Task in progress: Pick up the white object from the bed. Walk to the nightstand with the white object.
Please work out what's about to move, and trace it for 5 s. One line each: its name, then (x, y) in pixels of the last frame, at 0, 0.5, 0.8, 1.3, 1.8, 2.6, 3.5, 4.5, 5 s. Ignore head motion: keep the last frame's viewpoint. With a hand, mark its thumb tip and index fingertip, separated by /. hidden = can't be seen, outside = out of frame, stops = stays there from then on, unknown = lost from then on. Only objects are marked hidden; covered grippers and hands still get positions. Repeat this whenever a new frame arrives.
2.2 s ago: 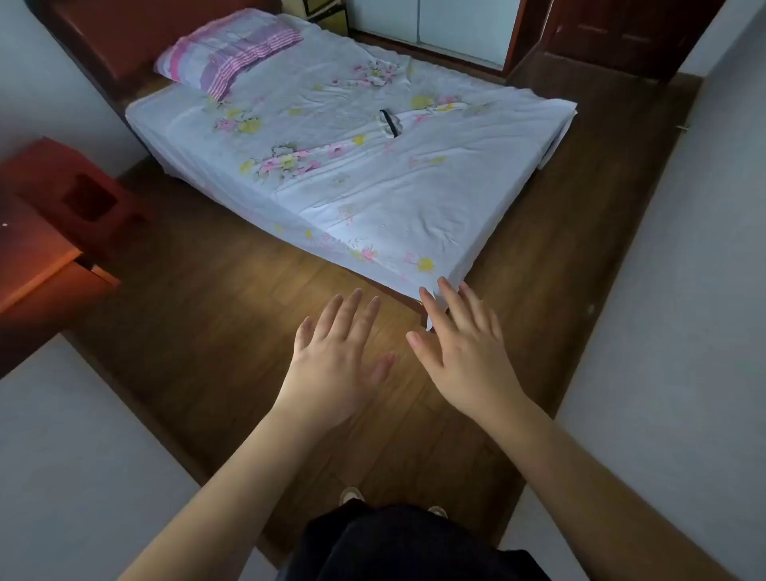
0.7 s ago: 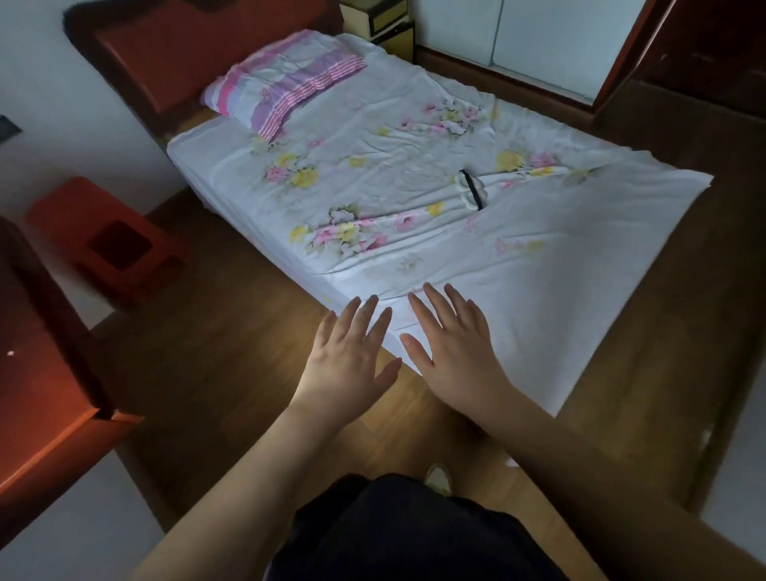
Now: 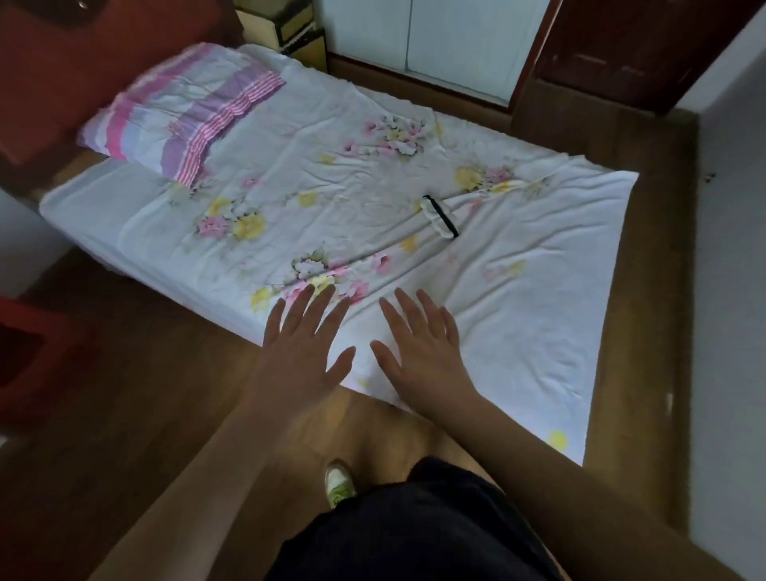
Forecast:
white eye mask with black strap: (439, 217) (439, 217) (439, 217) (439, 217) (439, 217) (441, 209) (418, 209) (411, 153) (449, 142)
left hand: (355, 345)/(345, 300) (403, 264)/(408, 230) (414, 221)/(419, 197) (419, 201)/(426, 186) (402, 222)/(409, 209) (388, 227)/(393, 219) (410, 213)/(413, 206) (397, 152)/(411, 127) (410, 117)/(431, 107)
right hand: (376, 340)/(384, 302) (425, 263)/(438, 238) (435, 220)/(446, 201) (429, 214)/(444, 201) (436, 221)/(440, 220) (449, 210)/(447, 212) (444, 193)/(441, 187) (406, 138)/(398, 145) (446, 141)/(454, 109)

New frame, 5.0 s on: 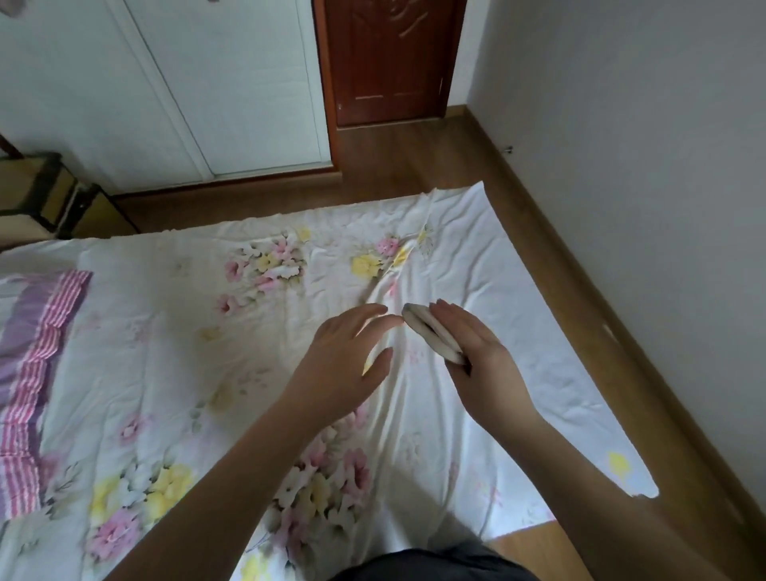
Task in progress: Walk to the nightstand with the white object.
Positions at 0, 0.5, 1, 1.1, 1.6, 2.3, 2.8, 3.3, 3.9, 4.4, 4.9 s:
white eye mask with black strap: (433, 334) (629, 401) outside outside outside outside outside outside outside (751, 115) (658, 84)
left hand: (387, 347)/(397, 317) (580, 402)/(580, 348) outside outside outside outside outside outside outside outside/(738, 94) (660, 66)/(625, 64)
right hand: (444, 346)/(430, 309) (641, 413)/(621, 373) outside outside outside outside outside outside outside (750, 134)/(755, 100) (662, 100)/(660, 71)

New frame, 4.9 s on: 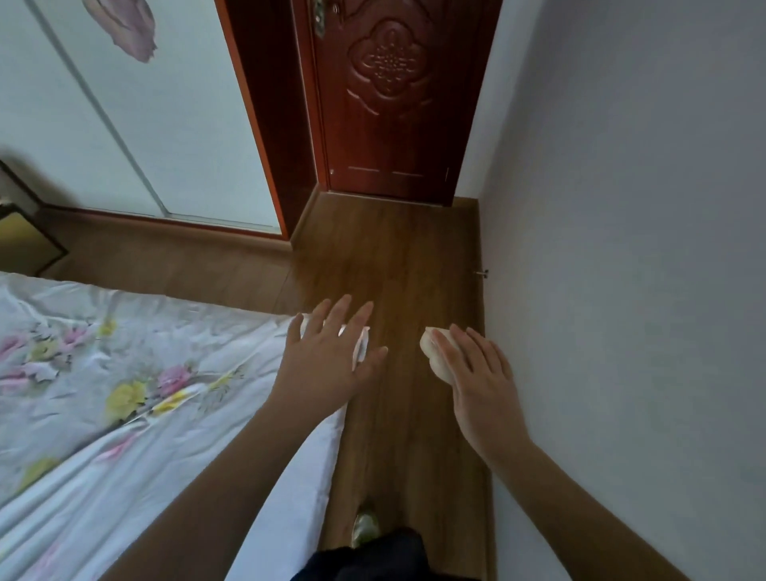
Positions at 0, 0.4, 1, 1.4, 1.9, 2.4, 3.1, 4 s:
white eye mask with black strap: (442, 352) (435, 270) (427, 168) (371, 143) (313, 119) (266, 95) (149, 109) (28, 86)
left hand: (385, 347)/(368, 305) (395, 272)/(383, 244) (415, 169)/(397, 155) (357, 141)/(338, 135) (305, 118)/(284, 118) (267, 106)/(242, 99) (145, 104)/(119, 110) (12, 76)/outside
right hand: (444, 383)/(443, 335) (439, 294)/(436, 255) (428, 186)/(424, 154) (377, 161)/(364, 131) (324, 132)/(303, 109) (276, 99)/(254, 94) (168, 117)/(134, 104) (48, 96)/(10, 80)

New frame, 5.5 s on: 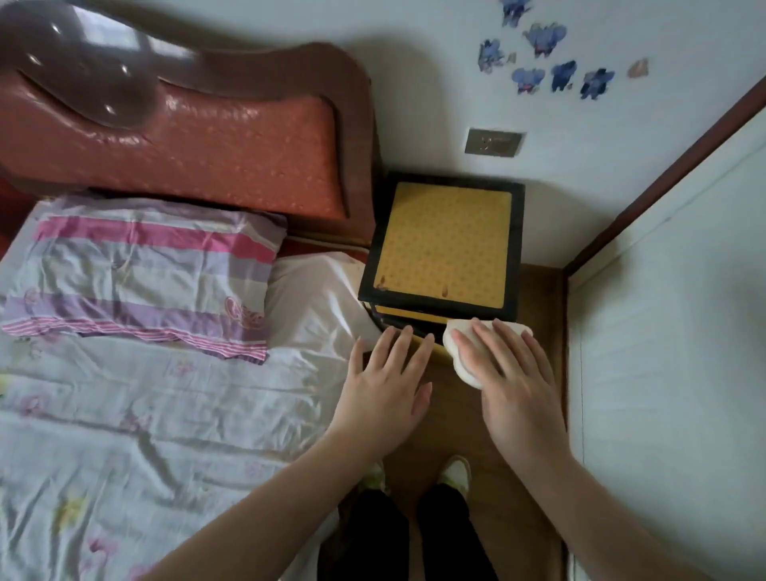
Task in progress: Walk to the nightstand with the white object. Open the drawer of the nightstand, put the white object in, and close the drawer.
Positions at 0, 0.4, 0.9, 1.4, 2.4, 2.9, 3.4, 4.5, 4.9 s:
white eye mask with black strap: (479, 349) (461, 348) (448, 353) (464, 351) (457, 337) (459, 330) (463, 331) (464, 328) hidden
yellow and black nightstand drawer: (429, 317) (429, 317) (429, 317) (432, 319) (424, 353) (421, 353) (422, 353) (425, 349) (431, 326)
left hand: (427, 384)/(424, 339) (417, 356)/(416, 325) (437, 344)/(437, 335) (417, 322)/(432, 325) (410, 361)/(426, 365) (412, 360)/(425, 364) (412, 358)/(428, 362) (368, 347)/(392, 350) (372, 318)/(401, 326)
right hand: (486, 377)/(464, 327) (468, 368)/(453, 334) (454, 368)/(440, 339) (469, 368)/(455, 340) (467, 350)/(459, 329) (463, 339)/(459, 319) (446, 345)/(449, 353) (493, 367)/(464, 364) (502, 342)/(469, 338)

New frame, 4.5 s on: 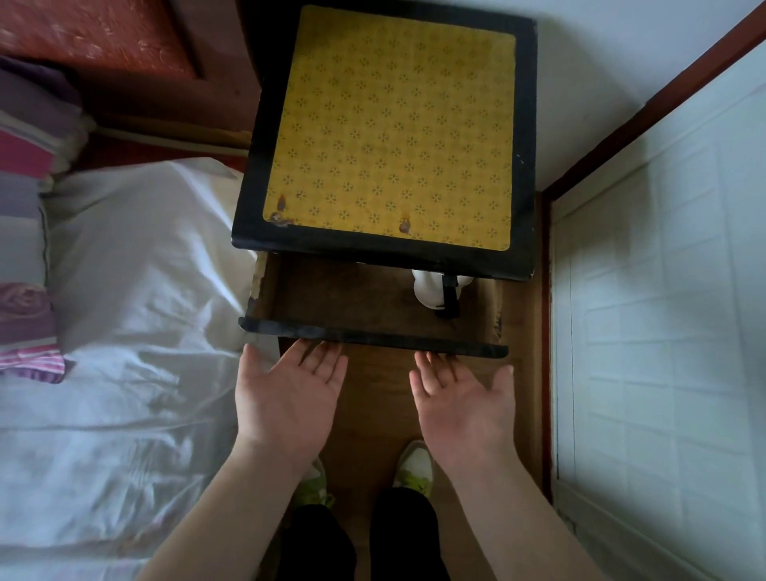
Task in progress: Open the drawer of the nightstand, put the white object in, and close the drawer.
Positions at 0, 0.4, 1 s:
yellow and black nightstand drawer: (372, 337) (382, 290) (382, 269)
left hand: (260, 341)/(314, 335) (263, 282)/(326, 291) (279, 255)/(325, 264)
right hand: (497, 359)/(440, 349) (512, 312)/(447, 304) (508, 288)/(453, 276)

